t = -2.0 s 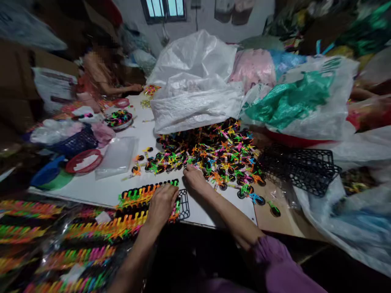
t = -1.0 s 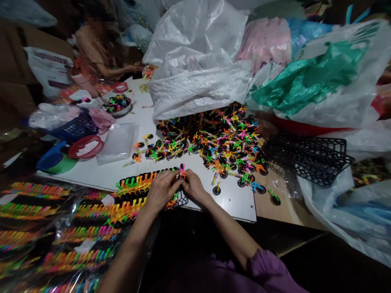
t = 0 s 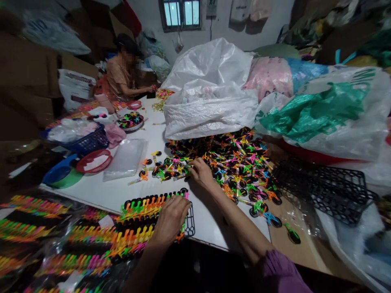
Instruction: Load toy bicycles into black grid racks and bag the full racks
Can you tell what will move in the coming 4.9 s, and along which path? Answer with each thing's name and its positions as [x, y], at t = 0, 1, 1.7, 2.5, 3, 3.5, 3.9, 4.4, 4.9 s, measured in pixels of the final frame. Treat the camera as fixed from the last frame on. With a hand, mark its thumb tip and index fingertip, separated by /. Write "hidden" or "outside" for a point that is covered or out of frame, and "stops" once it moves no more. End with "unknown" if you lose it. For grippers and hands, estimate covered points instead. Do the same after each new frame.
green toy bicycle: hidden [203, 207] [187, 222] [188, 226] [188, 226] [188, 226] hidden hidden hidden
green and pink toy bicycle: hidden hidden hidden hidden [207, 200] [206, 201] [204, 203] [202, 205] [193, 200]
left hand: [189, 206]/[190, 208] [186, 199]/[186, 196] [190, 235]/[193, 231] [188, 209]/[189, 207] [190, 206]/[190, 202] [193, 203]/[190, 198] [194, 199]/[187, 203] [191, 203]/[194, 202] [195, 207]/[195, 206]
right hand: [191, 170]/[188, 168] [193, 217]/[193, 216] [194, 218]/[192, 218] [196, 185]/[197, 180] [208, 201]/[209, 200] [204, 203]/[206, 203] [199, 207]/[199, 203] [197, 204]/[194, 204] [194, 209]/[190, 207]

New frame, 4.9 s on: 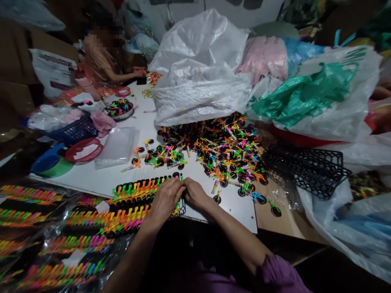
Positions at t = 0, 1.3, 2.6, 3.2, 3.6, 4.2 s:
orange toy bicycle: hidden [194, 155] [193, 177] [192, 189] [187, 199] [185, 199]
left hand: [185, 187]/[185, 186] [181, 187]/[185, 188] [192, 184]/[189, 179] [193, 195]/[187, 181] [191, 198]/[188, 192] [191, 198]/[188, 195]
right hand: [185, 190]/[182, 188] [194, 165]/[192, 163] [194, 191]/[195, 191] [191, 209]/[191, 209] [190, 219]/[191, 217] [191, 201]/[194, 204]

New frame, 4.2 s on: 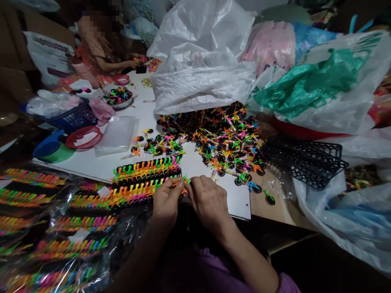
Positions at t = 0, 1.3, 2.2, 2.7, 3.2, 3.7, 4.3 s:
orange toy bicycle: [181, 184] [184, 188] [187, 182] [188, 179] [188, 182] [192, 180] [179, 181]
left hand: [187, 183]/[185, 181] [187, 187]/[186, 184] [170, 186]/[172, 182] [184, 191]/[181, 198] [185, 189]/[178, 194] [175, 193]/[176, 184] [180, 187]/[184, 183]

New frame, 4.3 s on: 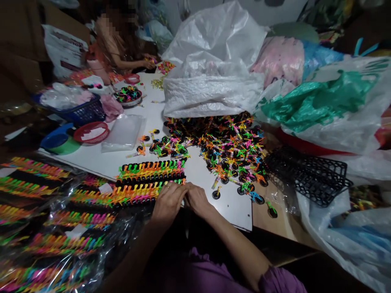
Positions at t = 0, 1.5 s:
black grid rack of toy bicycles: [150, 183] [186, 195]
left hand: [186, 191]/[189, 188] [174, 166]/[177, 156]
right hand: [185, 193]/[182, 191] [197, 201]/[198, 203]

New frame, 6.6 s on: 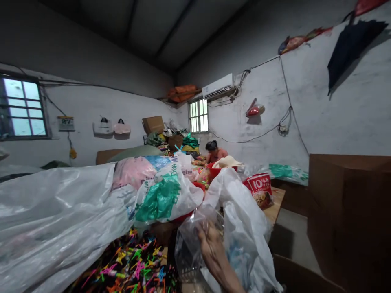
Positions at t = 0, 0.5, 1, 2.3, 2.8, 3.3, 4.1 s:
clear plastic bag: [194, 240] outside hidden hidden outside outside hidden

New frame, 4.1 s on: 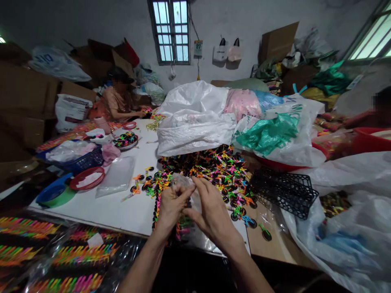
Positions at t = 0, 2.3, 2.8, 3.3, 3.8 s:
black grid rack of toy bicycles: [171, 213] [171, 213] [171, 213] [167, 242] [157, 250]
clear plastic bag: [191, 210] [169, 164] [176, 179] [176, 190] [168, 211]
left hand: [192, 186]/[183, 200] [157, 171]/[156, 176] [156, 196]/[157, 194] [161, 216]/[161, 216] [153, 216]/[157, 218]
right hand: [196, 202]/[197, 178] [175, 166]/[177, 169] [191, 192]/[187, 191] [188, 208]/[186, 207] [179, 205]/[177, 207]

